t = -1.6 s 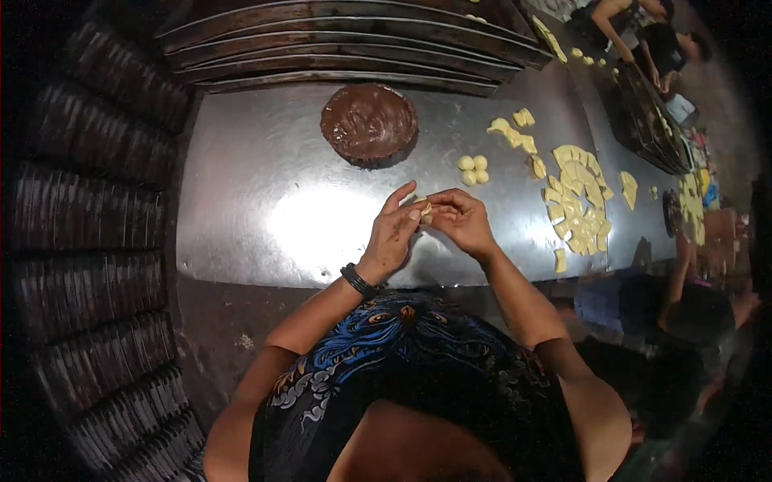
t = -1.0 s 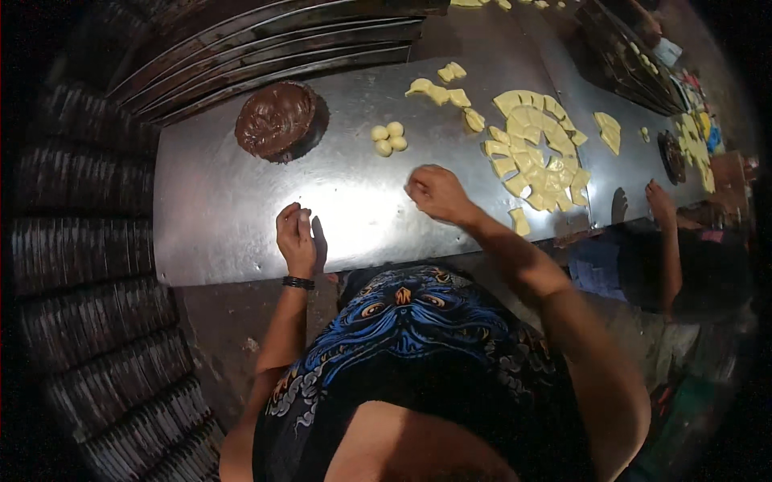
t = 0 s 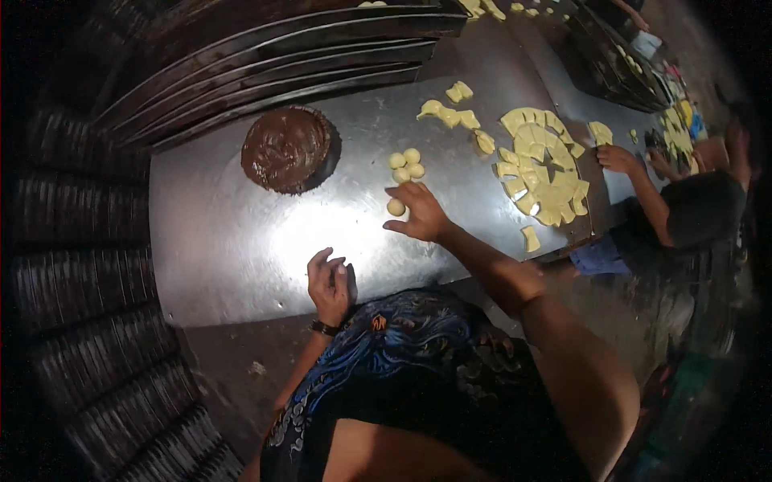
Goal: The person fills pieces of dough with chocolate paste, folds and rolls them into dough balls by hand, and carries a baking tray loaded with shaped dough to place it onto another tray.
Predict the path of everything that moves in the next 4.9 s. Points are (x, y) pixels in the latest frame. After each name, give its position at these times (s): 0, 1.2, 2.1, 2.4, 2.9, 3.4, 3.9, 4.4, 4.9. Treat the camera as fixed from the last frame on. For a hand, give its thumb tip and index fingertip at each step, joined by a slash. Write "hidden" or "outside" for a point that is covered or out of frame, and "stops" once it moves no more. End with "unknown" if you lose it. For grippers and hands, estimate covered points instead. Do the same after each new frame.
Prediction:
yellow dough piece: (481, 143) (456, 163) (438, 214) (422, 227) (348, 250) (294, 173) (374, 201) (419, 227) (451, 217)
left hand: (341, 266)/(342, 261) (413, 207)/(413, 203) (406, 198)/(400, 192) (383, 216)/(387, 212) (314, 240)/(311, 221) (294, 262)/(294, 257) (340, 203)/(365, 197) (409, 236)/(405, 223) (420, 248)/(421, 234)
right hand: (393, 215)/(393, 192) (457, 176)/(445, 155) (429, 222)/(420, 210) (423, 236)/(411, 220) (351, 243)/(329, 237) (308, 170)/(295, 163) (388, 195)/(363, 184) (420, 219)/(413, 214) (460, 231)/(455, 222)

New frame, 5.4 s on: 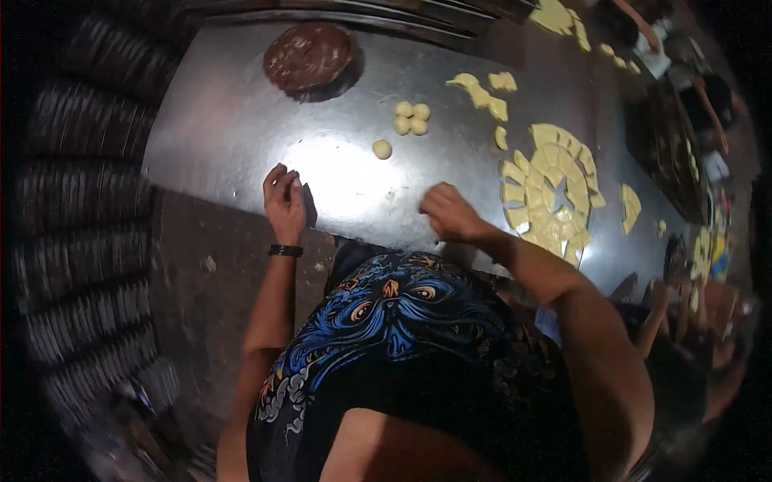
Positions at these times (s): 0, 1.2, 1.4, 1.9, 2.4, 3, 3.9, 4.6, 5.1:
yellow dough piece: (501, 137) (496, 140) (488, 141) (356, 163) (340, 133) (322, 100) (371, 157) (425, 191) (455, 212)
left hand: (296, 182)/(296, 174) (324, 144)/(331, 143) (359, 158)/(362, 151) (353, 114)/(346, 102) (264, 131)/(276, 127) (256, 112)/(293, 110) (361, 171)/(374, 150) (328, 182)/(333, 173) (332, 180)/(336, 171)
right hand: (430, 211)/(424, 203) (501, 142)/(500, 128) (486, 142)/(485, 132) (363, 152)/(356, 123) (311, 74)/(300, 68) (349, 96)/(327, 83) (383, 165)/(382, 150) (428, 209)/(422, 201) (446, 211)/(448, 197)

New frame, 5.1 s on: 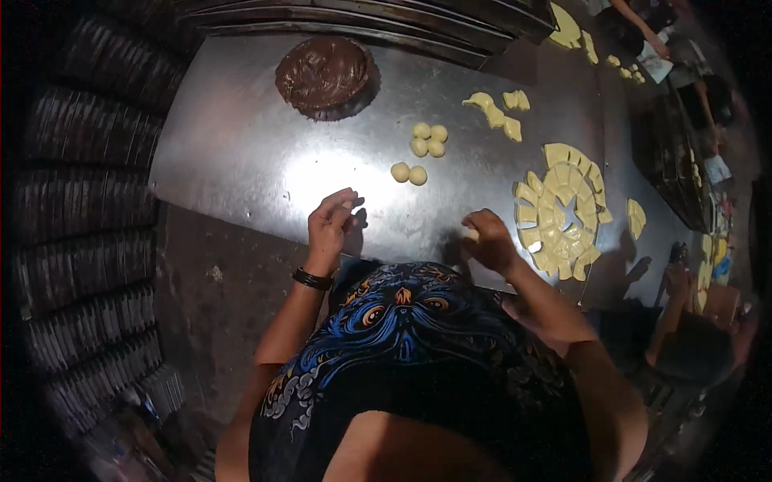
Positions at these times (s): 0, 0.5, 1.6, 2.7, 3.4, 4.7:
yellow dough piece: (472, 234) (400, 188) stops
yellow dough piece: (513, 129) (513, 129) (372, 204) (405, 167) (408, 169) (463, 218)
left hand: (350, 204)/(354, 194) (362, 192)/(374, 184) (363, 148)/(353, 129) (374, 154)/(396, 159) (396, 189)/(402, 172) (324, 190)/(338, 187)
right hand: (463, 232)/(464, 219) (442, 168)/(449, 151) (377, 193)/(366, 164) (413, 166)/(401, 143) (413, 173)/(408, 162) (464, 248)/(468, 242)

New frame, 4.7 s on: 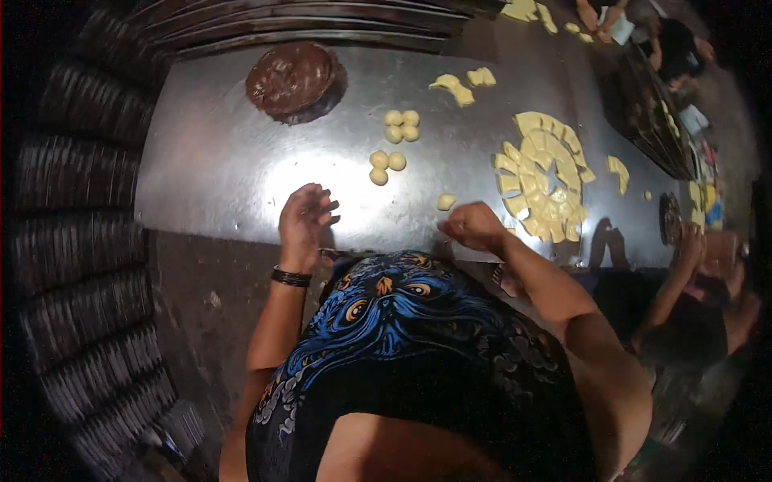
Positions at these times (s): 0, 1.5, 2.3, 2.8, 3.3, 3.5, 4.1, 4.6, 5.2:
yellow dough piece: (446, 201) (397, 179) (395, 184) stops
yellow dough piece: (463, 95) (463, 95) (469, 97) (481, 167) (413, 187) (400, 204) (285, 148) (297, 102) (387, 118)
left hand: (307, 190)/(320, 186) (364, 141)/(380, 157) (300, 199)/(303, 199) (346, 177)/(347, 173) (378, 147)/(381, 148) (361, 166)/(366, 173) (269, 170)/(284, 166) (262, 177)/(264, 174) (351, 102)/(378, 112)
right hand: (452, 230)/(455, 224) (401, 181)/(425, 170) (462, 101)/(464, 86) (470, 172)/(462, 159) (387, 191)/(394, 171) (377, 209)/(380, 192) (313, 168)/(302, 155) (328, 108)/(317, 103) (399, 126)/(385, 105)

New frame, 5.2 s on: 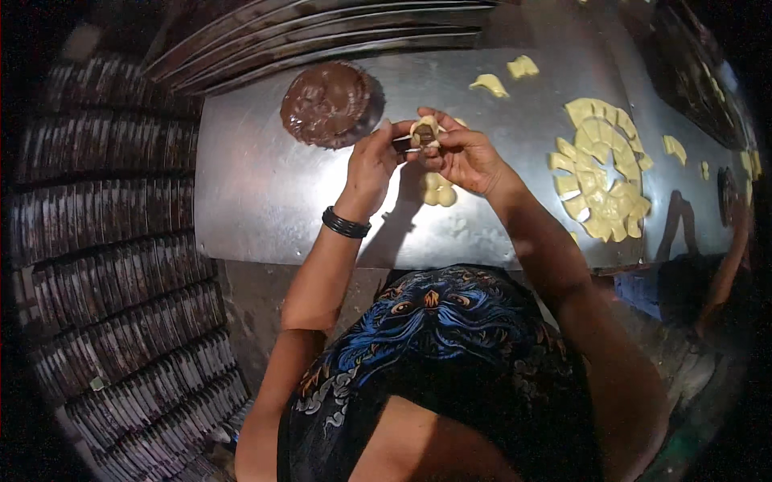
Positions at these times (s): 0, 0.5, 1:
yellow dough piece: (425, 134) (461, 184) (480, 191)
left hand: (382, 119)/(415, 123) (436, 187)/(441, 172) (458, 224)/(467, 204)
right hand: (440, 135)/(420, 112) (466, 175)/(452, 164) (490, 202)/(488, 195)

